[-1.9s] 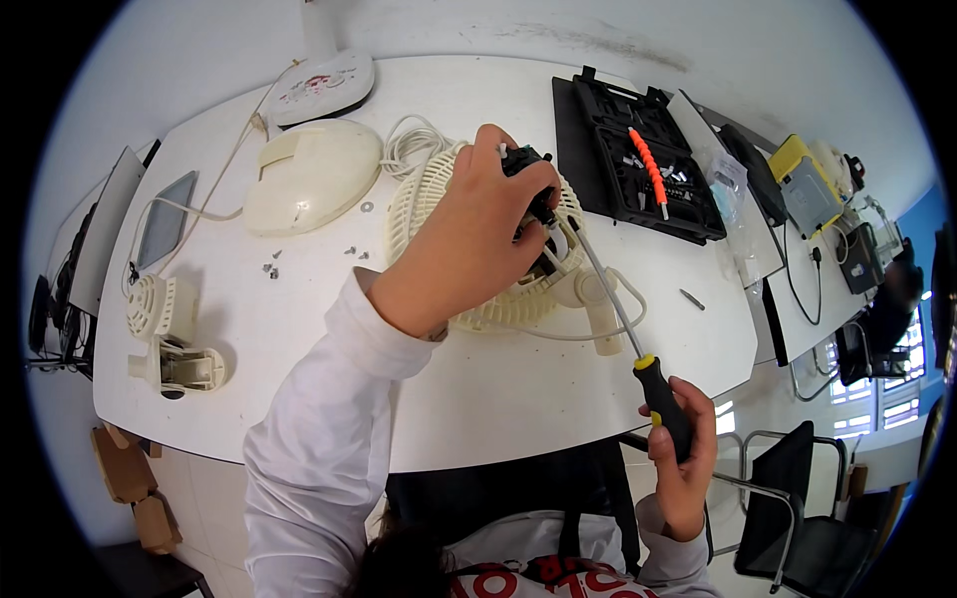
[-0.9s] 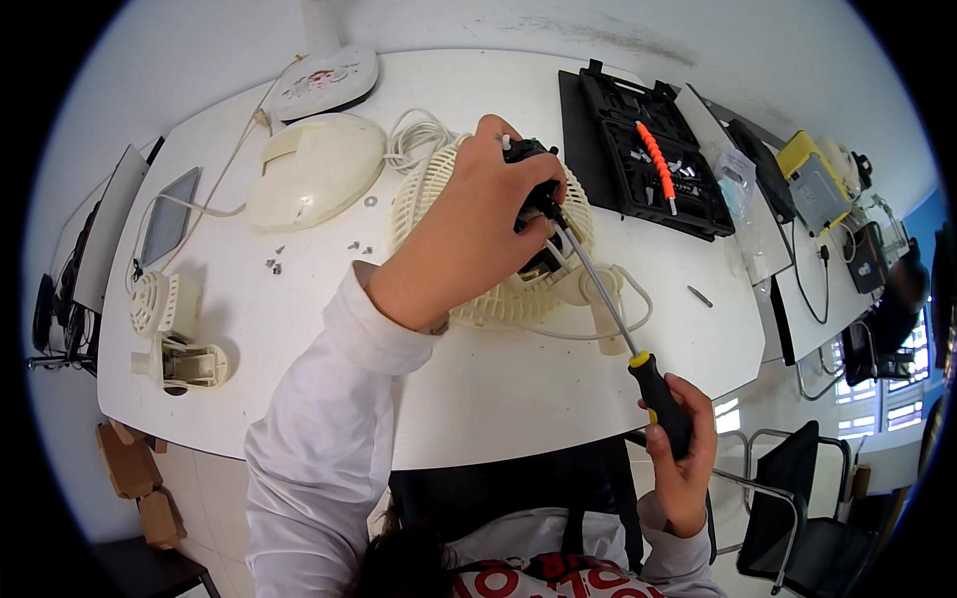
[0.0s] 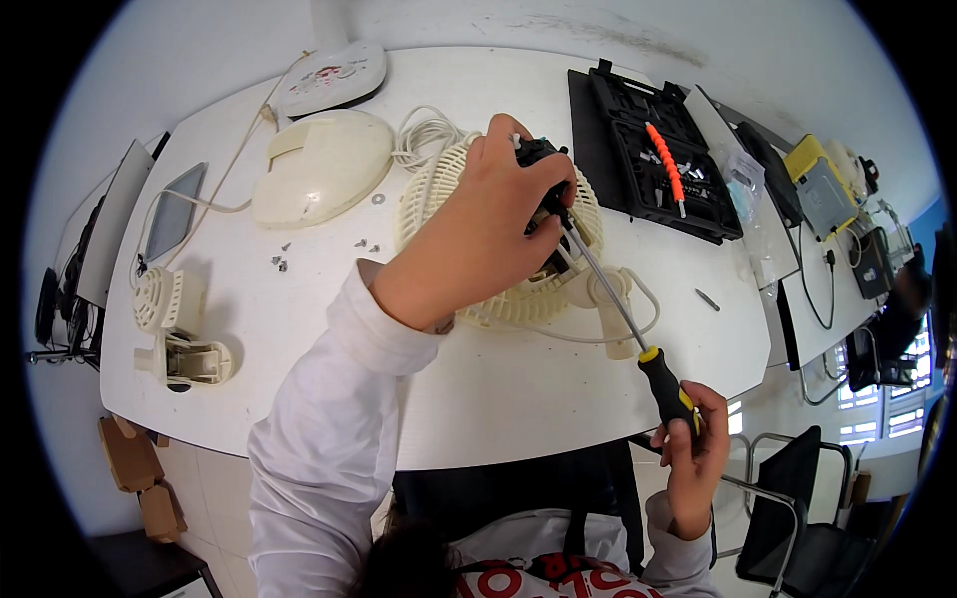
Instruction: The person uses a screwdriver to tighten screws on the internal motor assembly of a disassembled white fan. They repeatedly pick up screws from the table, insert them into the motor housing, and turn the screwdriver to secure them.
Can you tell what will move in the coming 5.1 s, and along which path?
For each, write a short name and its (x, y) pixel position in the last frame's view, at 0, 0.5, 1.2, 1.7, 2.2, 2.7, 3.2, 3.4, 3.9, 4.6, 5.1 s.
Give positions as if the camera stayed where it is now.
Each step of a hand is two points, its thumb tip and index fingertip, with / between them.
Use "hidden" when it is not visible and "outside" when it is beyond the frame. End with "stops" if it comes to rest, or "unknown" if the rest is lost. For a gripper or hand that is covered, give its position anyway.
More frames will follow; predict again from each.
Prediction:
right hand: (656, 434)/(680, 390) (662, 424)/(695, 381) (671, 432)/(711, 380) (674, 424)/(692, 388) (669, 424)/(686, 387) (668, 423)/(673, 389) (662, 424)/(676, 387) (637, 440)/(680, 380) (644, 439)/(693, 371) (710, 406)/(682, 382) (717, 407)/(691, 383)

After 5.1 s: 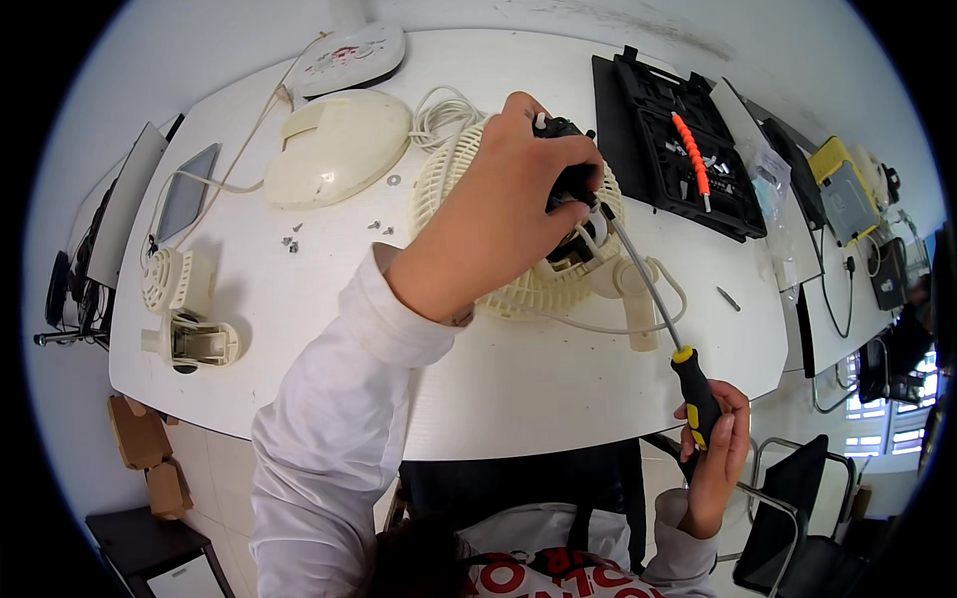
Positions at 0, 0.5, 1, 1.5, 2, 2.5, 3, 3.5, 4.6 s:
black and yellow screwdriver: (674, 336) (677, 333) (679, 332) (669, 346) (664, 348) (661, 347) (658, 350) (649, 348) (662, 343)
left hand: (572, 212)/(584, 178) (576, 225)/(586, 198) (575, 225)/(590, 202) (569, 219)/(588, 199) (566, 224)/(585, 200) (566, 221)/(583, 196) (568, 219)/(583, 191) stops
right hand: (732, 412)/(707, 385) (730, 409)/(705, 382) (729, 408)/(707, 382) (722, 415)/(706, 389) (719, 415)/(702, 391) (704, 421)/(703, 393) (671, 438)/(697, 403) (656, 440)/(678, 406) (680, 427)/(711, 386)

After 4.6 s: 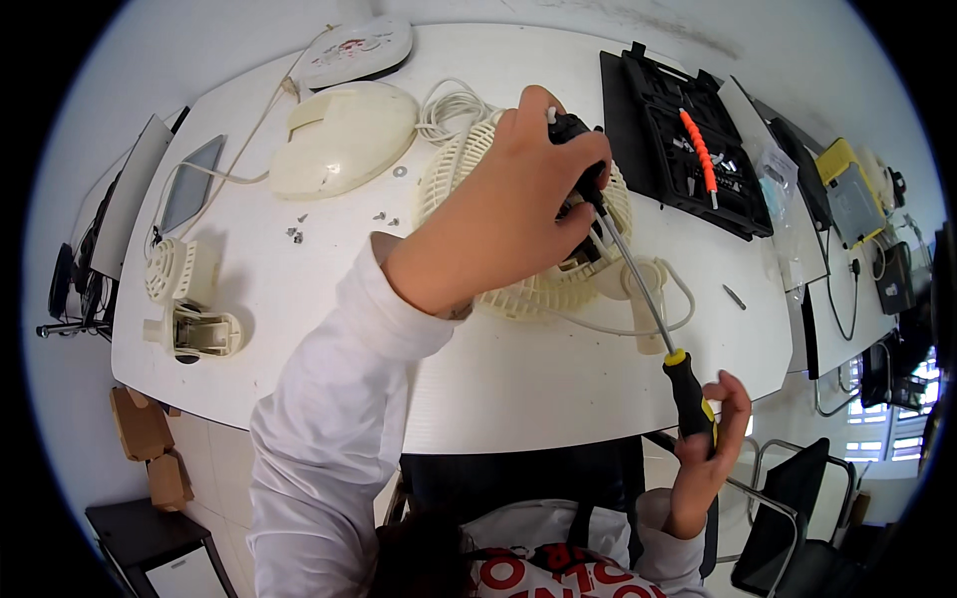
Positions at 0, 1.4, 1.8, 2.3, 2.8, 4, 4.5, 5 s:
black and yellow screwdriver: (667, 339) (672, 335) (671, 332) (666, 334) (658, 331) (666, 333) (666, 332) (686, 329)
left hand: (575, 206)/(591, 179) (573, 205)/(589, 182) (571, 203)/(592, 179) (570, 199)/(589, 176) (568, 200)/(588, 177) (572, 204)/(599, 161) (570, 206)/(591, 175) (571, 206)/(590, 177)
right hand: (683, 425)/(716, 384) (699, 428)/(731, 384) (709, 414)/(723, 372) (687, 422)/(714, 383) (690, 408)/(697, 372) (685, 420)/(722, 370) (732, 400)/(699, 375) (746, 395)/(709, 377)

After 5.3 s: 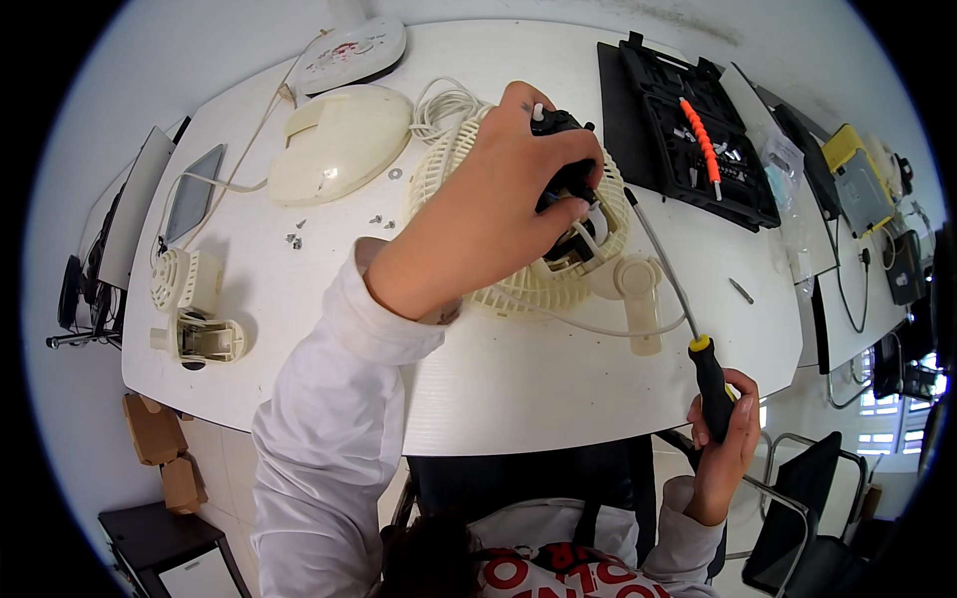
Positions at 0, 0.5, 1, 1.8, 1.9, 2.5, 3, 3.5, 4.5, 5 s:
black and yellow screwdriver: (692, 324) (672, 335) (671, 334) (660, 335) (659, 335) (656, 336) (657, 332) (659, 333) (664, 334) (685, 322)
right hand: (751, 391)/(714, 374) (737, 397)/(703, 377) (736, 396)/(703, 374) (683, 418)/(693, 381) (682, 417)/(693, 382) (664, 425)/(703, 390) (669, 426)/(704, 392) (667, 427)/(730, 388) (674, 437)/(714, 374) (698, 410)/(734, 359)

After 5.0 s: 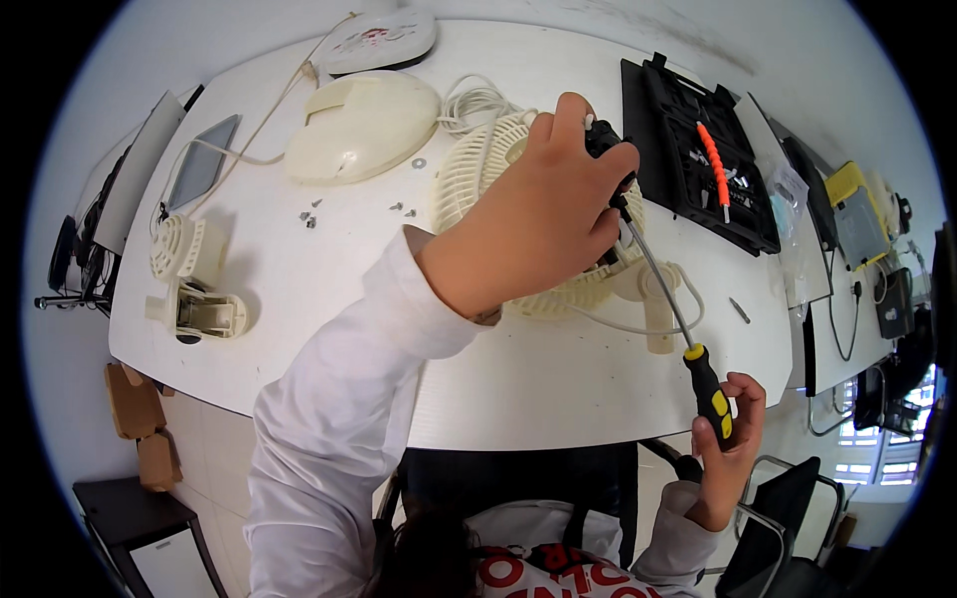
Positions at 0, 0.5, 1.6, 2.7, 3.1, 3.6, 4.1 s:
right hand: (694, 419)/(730, 373) (716, 414)/(743, 374) (709, 413)/(732, 371) (720, 414)/(738, 374) (733, 415)/(740, 376) (708, 422)/(738, 375) (725, 417)/(741, 374)

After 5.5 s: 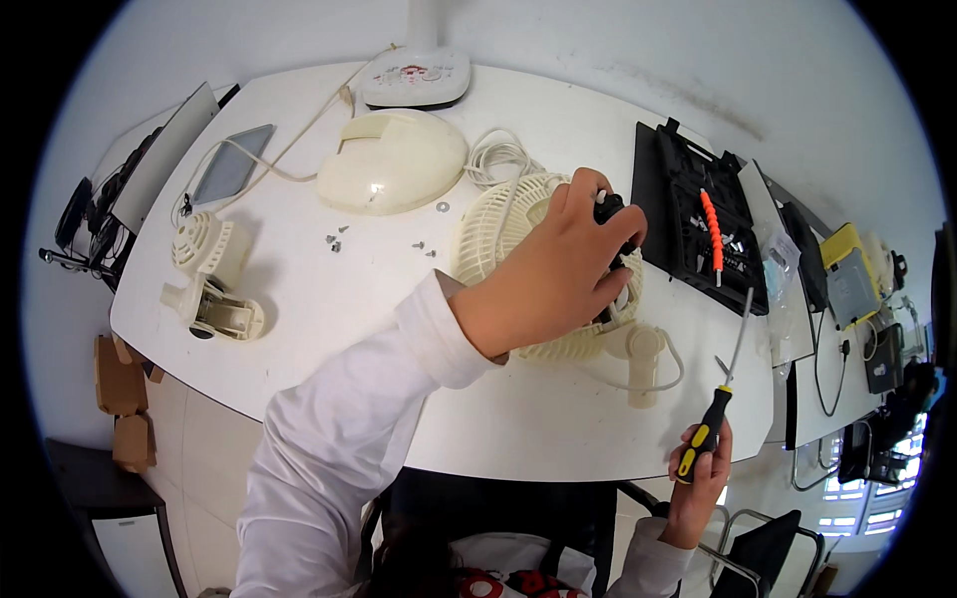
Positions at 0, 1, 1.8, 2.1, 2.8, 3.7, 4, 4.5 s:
black and yellow screwdriver: (725, 386) (672, 358) (674, 357) (671, 356) hidden (672, 358) (668, 358) (663, 356)
small metal screw: (336, 247) (336, 247) (336, 247) (336, 247) (336, 248) (337, 254) (337, 253) (363, 265)
left hand: (616, 276)/(640, 240) (343, 193)/(346, 178) (315, 228)/(316, 202) (342, 247)/(343, 228) (330, 261)/(343, 239) (329, 267)/(340, 249) (331, 266)/(335, 249) (356, 279)/(359, 262)
right hand: (711, 452)/(718, 411) (664, 406)/(689, 383) stops

